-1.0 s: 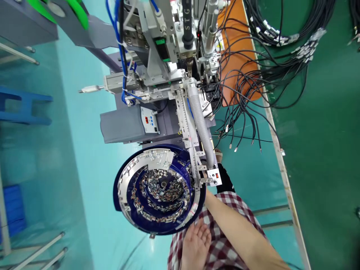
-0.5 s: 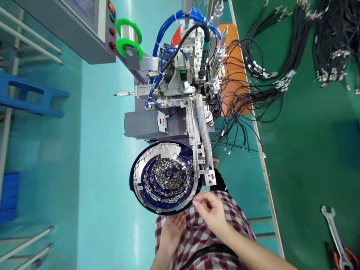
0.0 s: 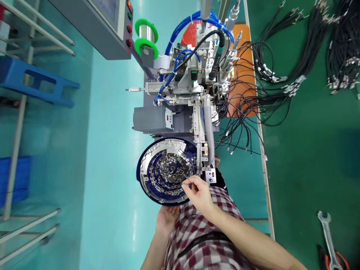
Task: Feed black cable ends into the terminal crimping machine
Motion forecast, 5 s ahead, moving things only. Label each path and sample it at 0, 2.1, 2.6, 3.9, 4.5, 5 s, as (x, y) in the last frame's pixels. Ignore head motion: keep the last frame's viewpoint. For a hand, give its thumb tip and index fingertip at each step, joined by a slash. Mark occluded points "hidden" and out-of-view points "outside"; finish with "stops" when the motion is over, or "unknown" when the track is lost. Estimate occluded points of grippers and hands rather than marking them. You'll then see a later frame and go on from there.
right hand: (183, 185)/(182, 185) (205, 169)/(202, 167) stops

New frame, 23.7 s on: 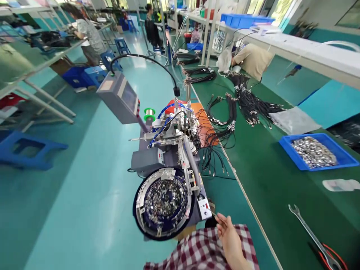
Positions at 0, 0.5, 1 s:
thin metal pick tool: (223, 224) (240, 217) (242, 207)
right hand: (226, 213)/(220, 214) (237, 209)/(234, 210) (238, 200)/(234, 203)

